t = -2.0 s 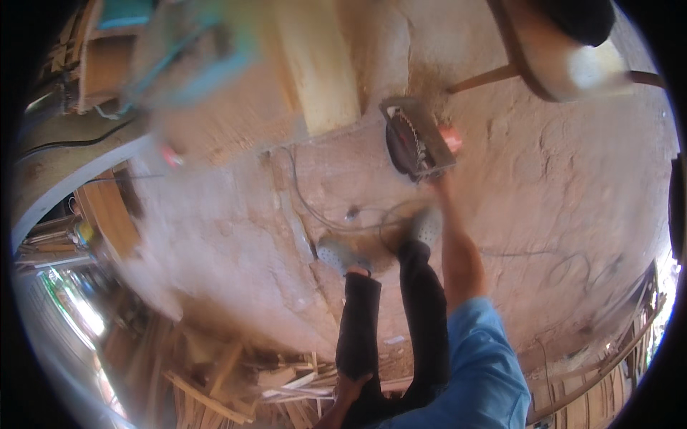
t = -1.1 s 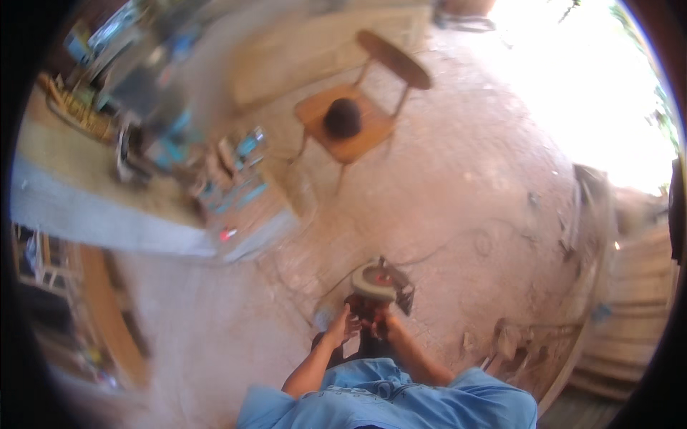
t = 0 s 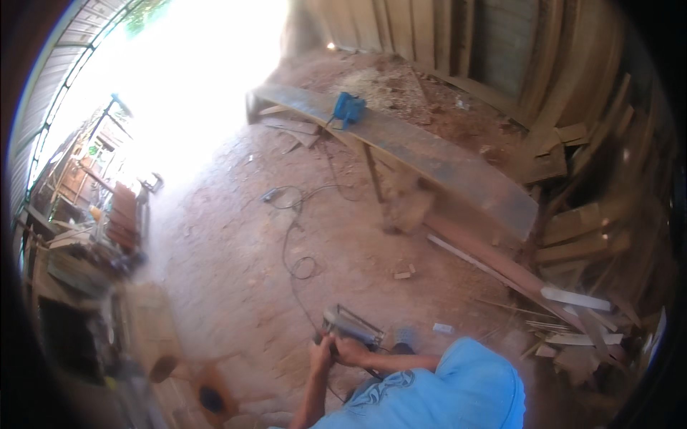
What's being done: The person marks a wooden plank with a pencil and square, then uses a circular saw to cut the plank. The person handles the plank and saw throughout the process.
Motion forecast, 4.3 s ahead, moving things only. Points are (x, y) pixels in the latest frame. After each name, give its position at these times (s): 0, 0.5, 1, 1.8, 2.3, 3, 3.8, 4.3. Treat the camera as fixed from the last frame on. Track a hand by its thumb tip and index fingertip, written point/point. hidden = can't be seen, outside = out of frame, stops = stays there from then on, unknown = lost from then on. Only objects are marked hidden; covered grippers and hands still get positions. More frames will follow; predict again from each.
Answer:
red circular saw: (350, 330) (392, 226) (401, 182) (374, 99) (386, 108) (373, 112) stops
black power cord with plug: (379, 351) (403, 299) (383, 256) (324, 172) (327, 142) (305, 133) (295, 141) (288, 111)
left hand: (329, 336)/(331, 335) (370, 236)/(375, 243) (364, 245)/(364, 243) (288, 167)/(287, 175) (306, 143)/(303, 146) (295, 133)/(295, 136) (304, 125)/(305, 129) (287, 150)/(287, 144)
right hand: (330, 355)/(333, 339) (403, 222)/(405, 219) (450, 176)/(442, 189) (375, 116)/(380, 114) (381, 139)/(387, 138) (319, 131)/(327, 128) (310, 133)/(312, 145) (288, 85)/(286, 90)

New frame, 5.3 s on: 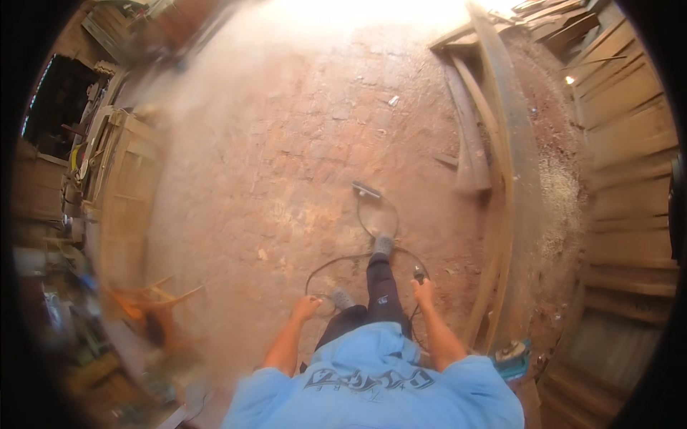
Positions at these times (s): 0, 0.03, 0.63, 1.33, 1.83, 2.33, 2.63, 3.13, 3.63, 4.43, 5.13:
black power cord with plug: (419, 276) (416, 275) (367, 296) (374, 286) (410, 297) (376, 327) (396, 349) (436, 376) (406, 382) (402, 380) (388, 375)
white power strip: (367, 191) (367, 191) (367, 191) (352, 212) (344, 245) (345, 302) (367, 313) (389, 345) (401, 357) (404, 356) (393, 344)
left hand: (320, 299)/(315, 298) (324, 299)/(318, 299) (366, 199)/(363, 189) (363, 218)/(360, 205) (350, 232)/(345, 236) (351, 294)/(353, 294) (370, 309)/(376, 306) (394, 344)/(408, 334) (418, 360)/(422, 353) (426, 360)/(426, 360) (413, 347)/(415, 346)
right hand: (414, 278)/(417, 283) (411, 277)/(415, 282) (385, 256)/(390, 256) (390, 262)/(395, 263) (411, 298)/(415, 302) (369, 340)/(375, 324) (400, 362)/(403, 354) (441, 406)/(445, 395) (422, 411)/(427, 403) (410, 406)/(417, 400) (388, 392)/(394, 383)

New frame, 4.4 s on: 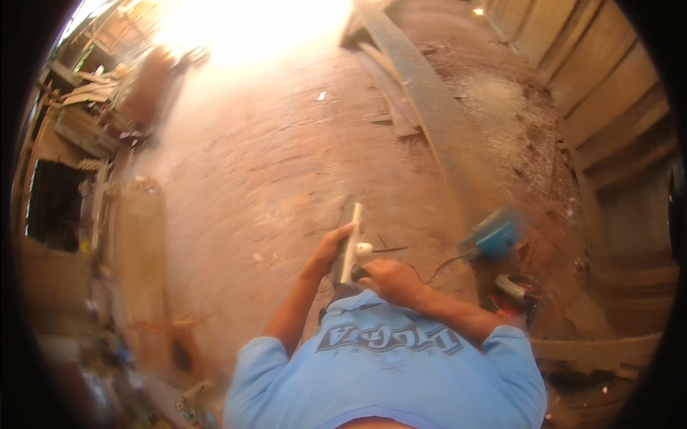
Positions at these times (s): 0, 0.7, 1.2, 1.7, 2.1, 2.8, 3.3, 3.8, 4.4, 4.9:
red circular saw: (515, 299) (515, 299) (515, 299) (515, 299) (515, 299) (515, 299) (515, 299) (513, 300) (514, 290) (489, 216)
black power cord with plug: (360, 273) (338, 267) (383, 240) (437, 295) (476, 336) stops
white power strip: (348, 243) (332, 239) (331, 207) (434, 242) (432, 263) (434, 254) stops
blue electric planer: (494, 236) (494, 236) (494, 236) (494, 236) (497, 236) (489, 198) (451, 110) (452, 116) stops
left hand: (351, 222)/(361, 232) (341, 221)/(353, 230) (318, 190)/(333, 207) (394, 197)/(393, 207) (488, 232)/(480, 231) (483, 195)/(478, 195) (451, 106)/(448, 109) (449, 115)/(444, 112) (375, 150)/(375, 156) (395, 147)/(393, 151)
right hand: (361, 284)/(367, 275) (337, 280)/(345, 272) (380, 277)/(386, 268) (416, 251)/(417, 245) (406, 261)/(406, 260) (404, 304)/(405, 305) (396, 335)/(393, 340) (500, 322)/(498, 326) (496, 299)/(494, 303) (471, 221)/(465, 226)

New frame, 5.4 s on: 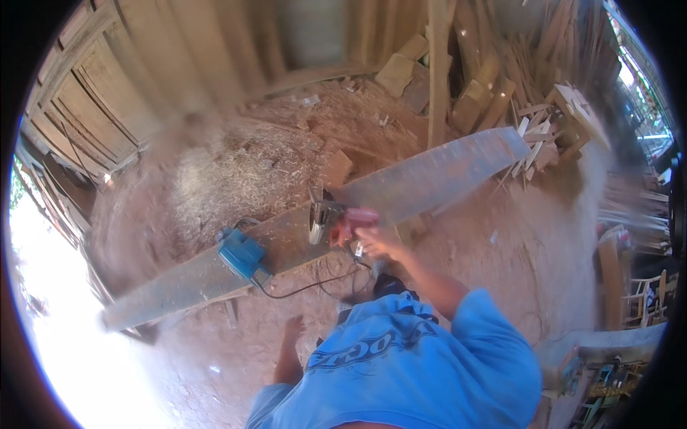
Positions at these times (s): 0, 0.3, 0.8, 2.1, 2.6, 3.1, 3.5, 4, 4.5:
left hand: (302, 315)/(303, 316) (338, 307)/(339, 305) (428, 268)/(420, 270) (506, 215)/(500, 214) (544, 242)/(537, 240) (554, 224)/(548, 222) (590, 217)/(584, 216) (574, 193)/(568, 193) (581, 169)/(577, 173)
right hand: (363, 228)/(365, 242) (434, 291)/(436, 288) (443, 276)/(438, 281) (510, 283)/(506, 283) (537, 301)/(533, 304) (580, 255)/(579, 256) (585, 244)/(584, 245) (590, 231)/(589, 232) (597, 182)/(595, 183)

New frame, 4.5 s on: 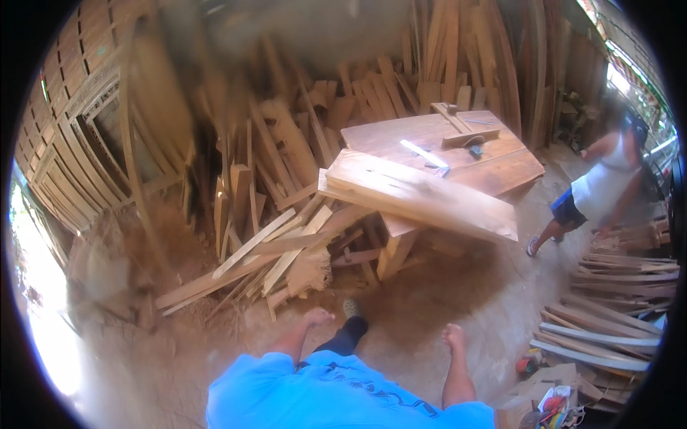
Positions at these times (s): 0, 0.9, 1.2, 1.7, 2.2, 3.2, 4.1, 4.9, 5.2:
wide wooden plank with dark knot: (421, 194) (426, 193) (424, 201) (420, 204) (419, 206) (416, 210) (420, 210) (419, 213) (414, 203)
left hand: (334, 315)/(329, 319) (326, 179)/(315, 186) (320, 188)/(312, 191) (322, 195)/(308, 201) (329, 201)/(336, 207) (328, 218)/(330, 222) (328, 195)/(311, 207) (330, 195)/(318, 209) (332, 185)/(319, 203)
right hand: (447, 327)/(444, 329) (517, 238)/(522, 246) (513, 220)/(503, 232) (517, 221)/(509, 232) (473, 204)/(472, 216) (471, 201)/(471, 205) (511, 222)/(508, 237) (517, 223)/(512, 237) (515, 202)/(512, 214)

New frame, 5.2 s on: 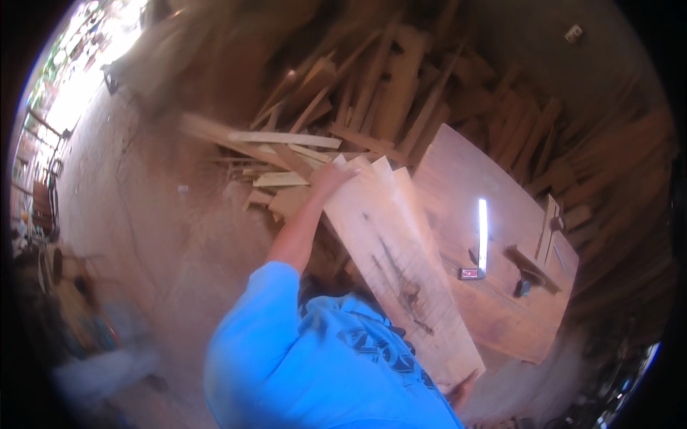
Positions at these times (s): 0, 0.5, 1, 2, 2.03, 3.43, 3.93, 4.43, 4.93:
wide wooden plank with dark knot: (403, 279) (395, 250) (247, 244) (163, 135) (163, 132) (153, 76) (162, 77) (179, 86) (160, 87)
left hand: (361, 171)/(338, 171) (314, 154)/(298, 165) (174, 225)/(177, 239) (117, 147)/(119, 158) (118, 140)/(121, 150) (153, 93)/(153, 86) (134, 136)/(138, 137) (127, 86)/(129, 90) (148, 68)/(148, 69)
right hand: (481, 371)/(470, 368) (511, 329)/(503, 331) (392, 221)/(405, 239) (239, 99)/(256, 110) (238, 99)/(254, 109) (179, 82)/(185, 87) (179, 92)/(187, 87) (204, 81)/(211, 86) (206, 84)/(209, 95)

